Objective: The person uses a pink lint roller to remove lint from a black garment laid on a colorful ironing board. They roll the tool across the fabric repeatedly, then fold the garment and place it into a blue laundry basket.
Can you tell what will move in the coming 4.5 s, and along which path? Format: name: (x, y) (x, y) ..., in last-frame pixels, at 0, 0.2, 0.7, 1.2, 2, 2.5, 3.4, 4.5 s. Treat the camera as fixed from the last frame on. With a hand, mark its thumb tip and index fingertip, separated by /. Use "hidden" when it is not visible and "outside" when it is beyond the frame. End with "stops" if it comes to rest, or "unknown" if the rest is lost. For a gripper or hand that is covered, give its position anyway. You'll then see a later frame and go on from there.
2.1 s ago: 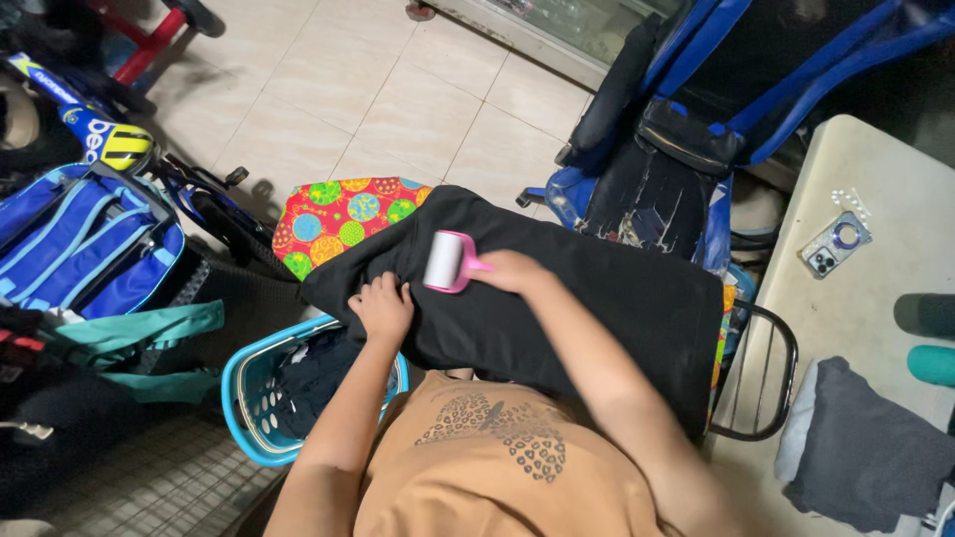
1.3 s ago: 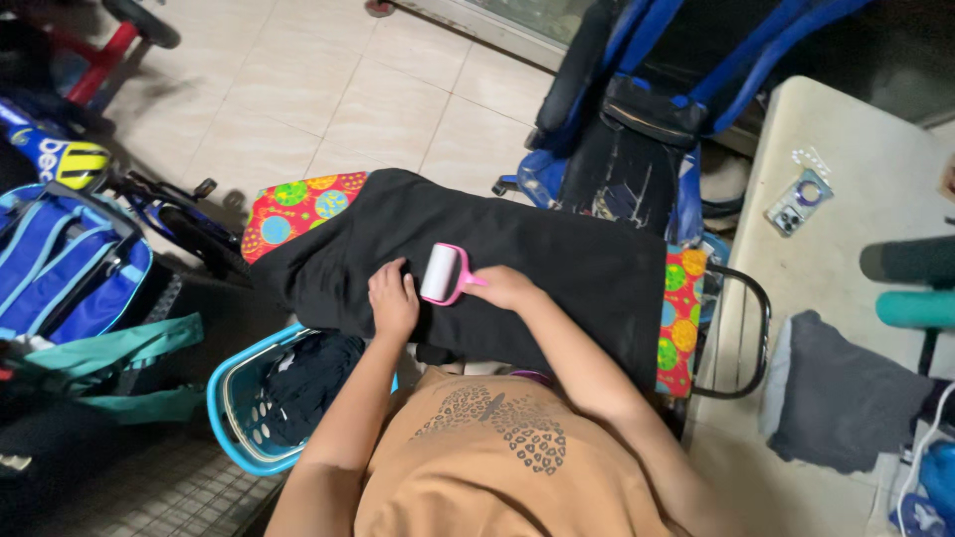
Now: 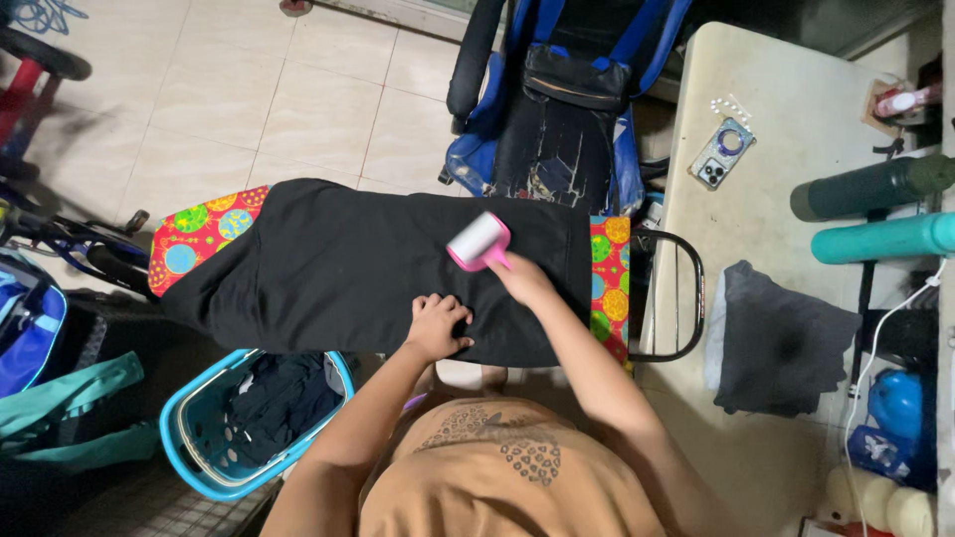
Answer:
pink lint roller: (482, 245) (543, 313) (513, 216) (564, 342) (571, 311) (570, 226) (595, 217) (576, 303)
left hand: (468, 346)/(467, 322) (468, 342)/(467, 322) (471, 345)/(465, 336) (472, 343)/(465, 334) (471, 344)/(464, 336) (470, 345)/(463, 336) (450, 211)/(445, 205) (459, 287)/(451, 257)
right hand: (490, 261)/(494, 262) (546, 326)/(548, 330) (509, 229)/(511, 240) (561, 350)/(560, 355) (572, 325)/(567, 330) (567, 239)/(564, 247) (581, 250)/(593, 241) (576, 320)/(577, 313)

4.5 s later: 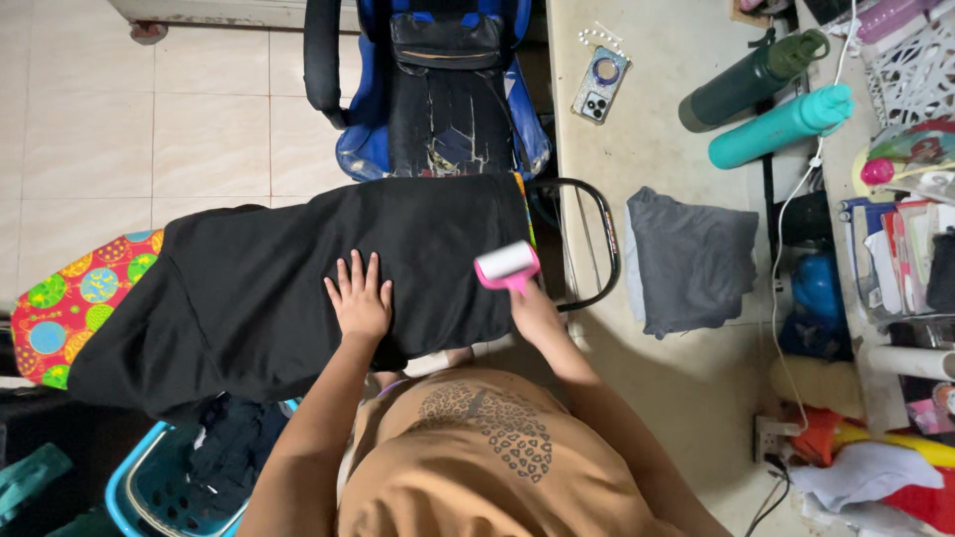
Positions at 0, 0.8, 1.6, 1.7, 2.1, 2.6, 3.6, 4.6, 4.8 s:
pink lint roller: (509, 270) (509, 304) (306, 218) (309, 214) (383, 319) (274, 333) (236, 288) (257, 289) (366, 290)
black garment: (321, 283) (321, 283) (319, 286) (313, 286) (303, 284) (303, 287) (292, 284) (283, 284) (285, 281)
left hand: (389, 283)/(373, 255) (374, 301)/(353, 277) (199, 345)/(192, 355) (183, 342)/(178, 352) (172, 337)/(171, 348) (160, 338)/(161, 348) (145, 322)/(132, 326) (176, 370)/(173, 381) (189, 364)/(187, 375)
right hand: (512, 287)/(513, 279) (521, 306)/(528, 305) (321, 230)/(331, 235) (331, 231)/(333, 237) (399, 322)/(403, 314) (287, 337)/(298, 327) (252, 295)/(261, 286) (275, 297)/(283, 287) (382, 296)/(384, 295)

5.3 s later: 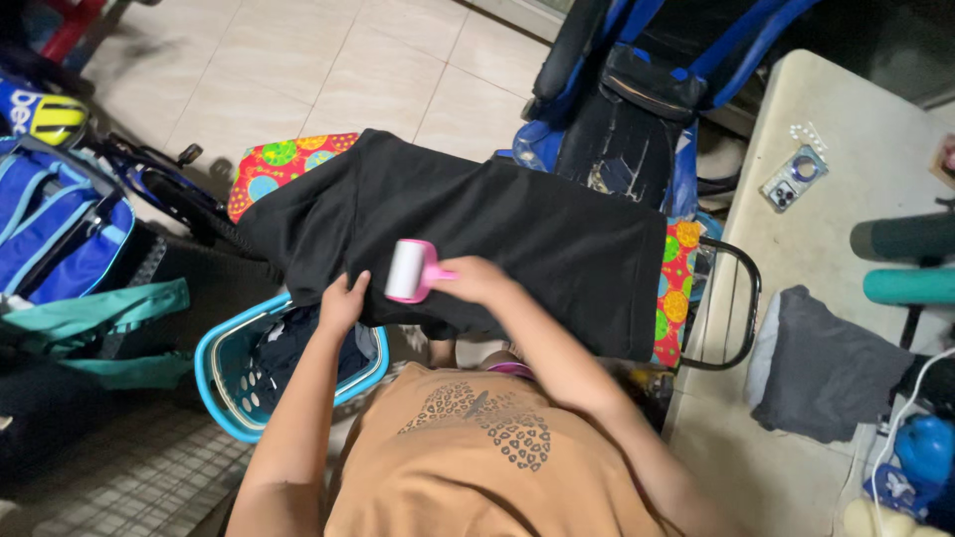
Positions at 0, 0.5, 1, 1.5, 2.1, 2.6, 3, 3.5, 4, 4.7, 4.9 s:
pink lint roller: (416, 272) (540, 305) (533, 279) (643, 339) (646, 283) (574, 320) (606, 284) (607, 306) (638, 319) (448, 248) (456, 248)
black garment: (463, 243) (461, 242) (458, 238) (462, 233) (489, 251) (532, 259) (528, 269) (509, 257) (524, 266) (512, 252) (503, 247)
left hand: (366, 272)/(360, 272) (364, 272)/(359, 271) (423, 297)/(388, 287) (417, 293)/(385, 298) (482, 301)/(479, 321) (488, 250)/(512, 271) (421, 241)/(436, 243) (389, 230)/(381, 248) (457, 231)/(442, 219) (399, 234)/(387, 240) (388, 237)/(374, 249)
right hand: (434, 283)/(440, 275) (556, 317)/(557, 312) (546, 295)/(551, 297) (649, 351)/(652, 355) (629, 311)/(632, 311) (555, 351)/(550, 343) (631, 309)/(626, 292) (634, 326)/(632, 316) (652, 350)/(656, 336) (461, 259)/(477, 256) (469, 254)/(480, 251)

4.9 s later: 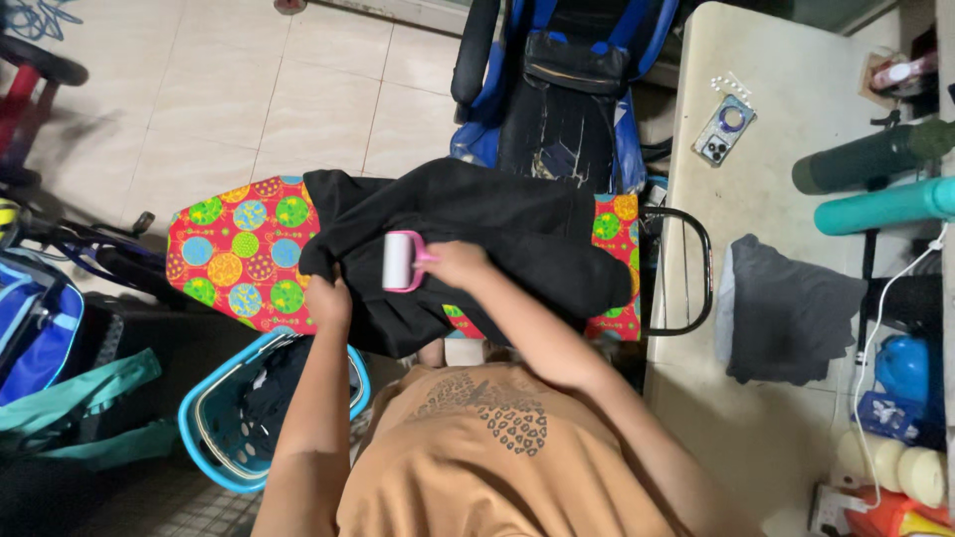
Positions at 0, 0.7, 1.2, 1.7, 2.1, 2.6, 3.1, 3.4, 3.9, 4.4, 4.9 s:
pink lint roller: (407, 261) (443, 260) (493, 229) (532, 265) (615, 287) (513, 292) (647, 307) (661, 287) (607, 267) (633, 321) (613, 249)
black garment: (460, 251) (446, 264) stops
left hand: (339, 262)/(329, 276) (416, 265)/(410, 259) (434, 262)/(429, 231) (432, 260)/(429, 230) (431, 261)/(428, 232) (468, 276)/(467, 248) (470, 282)/(468, 254) (529, 308)/(512, 272) (565, 333)/(538, 281) stops
right hand: (420, 265)/(433, 260) (452, 266)/(469, 266) (503, 234)/(516, 247) (536, 267)/(550, 271) (612, 286)/(634, 284) (519, 296)/(535, 291) (653, 310)/(669, 306) (673, 307)/(673, 313) (609, 276)/(606, 280) (639, 328)/(633, 330) (614, 257)/(611, 263)

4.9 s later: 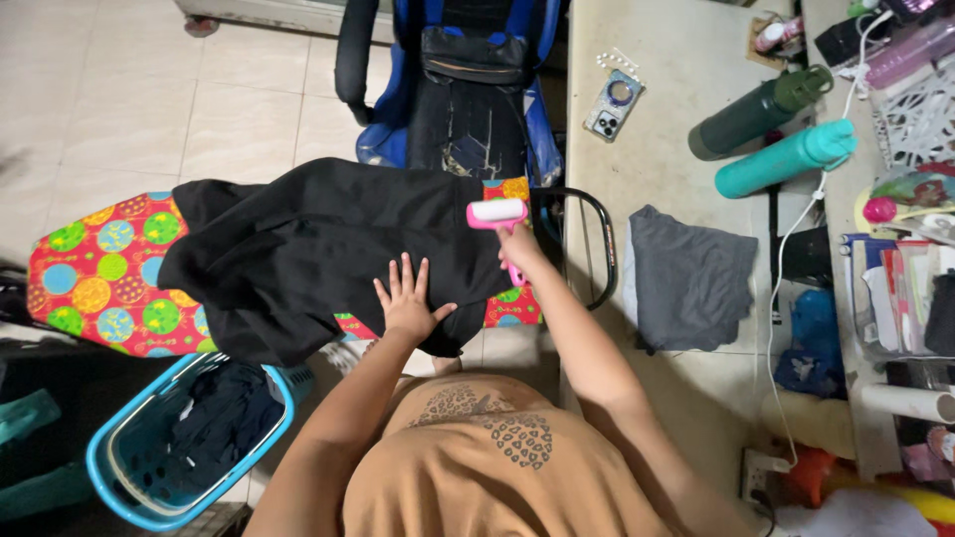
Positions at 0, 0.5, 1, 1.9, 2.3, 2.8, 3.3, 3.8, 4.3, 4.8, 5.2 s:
pink lint roller: (500, 221) (482, 278) (475, 203) (505, 186) (473, 164) (304, 248) (435, 237) (406, 204) (384, 228) (387, 224) (394, 226)
black garment: (331, 261) (331, 261) (331, 261) (343, 250) (329, 249) (286, 227) stops
left hand: (455, 307)/(423, 258) (456, 306)/(423, 258) (423, 313)/(411, 265) (233, 296)/(251, 284) (212, 256)/(208, 249) (273, 235)/(262, 218) (327, 273)/(264, 230) (327, 276)/(260, 228) (328, 278)/(261, 230) (386, 270)/(327, 230) (388, 270)/(323, 228)
right hand: (500, 228)/(501, 235) (484, 290)/(490, 292) (469, 239)/(476, 228) (521, 228)/(515, 206) (489, 194)/(487, 180) (321, 252)/(334, 249) (441, 237)/(464, 238) (416, 206)/(433, 202) (389, 226)/(410, 226) stops

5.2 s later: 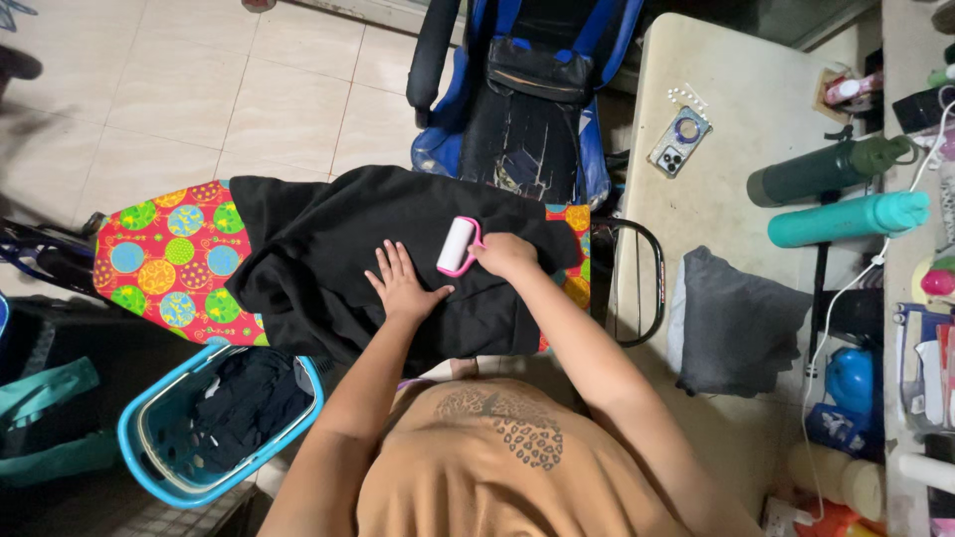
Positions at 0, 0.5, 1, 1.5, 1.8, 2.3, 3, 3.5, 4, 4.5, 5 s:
pink lint roller: (464, 248) (460, 243) (455, 241) (464, 246) (443, 235) (433, 228) (449, 253) (463, 198) (484, 220) (544, 260) (553, 206)
right hand: (465, 246)/(480, 249) (464, 242)/(478, 246) (462, 241)/(476, 247) (470, 246)/(484, 255) (452, 238)/(466, 247) (443, 233)/(452, 247) (444, 271)/(451, 270) (467, 222)/(463, 228) (482, 231)/(480, 243) (546, 265)/(543, 269) (558, 211)/(553, 215)

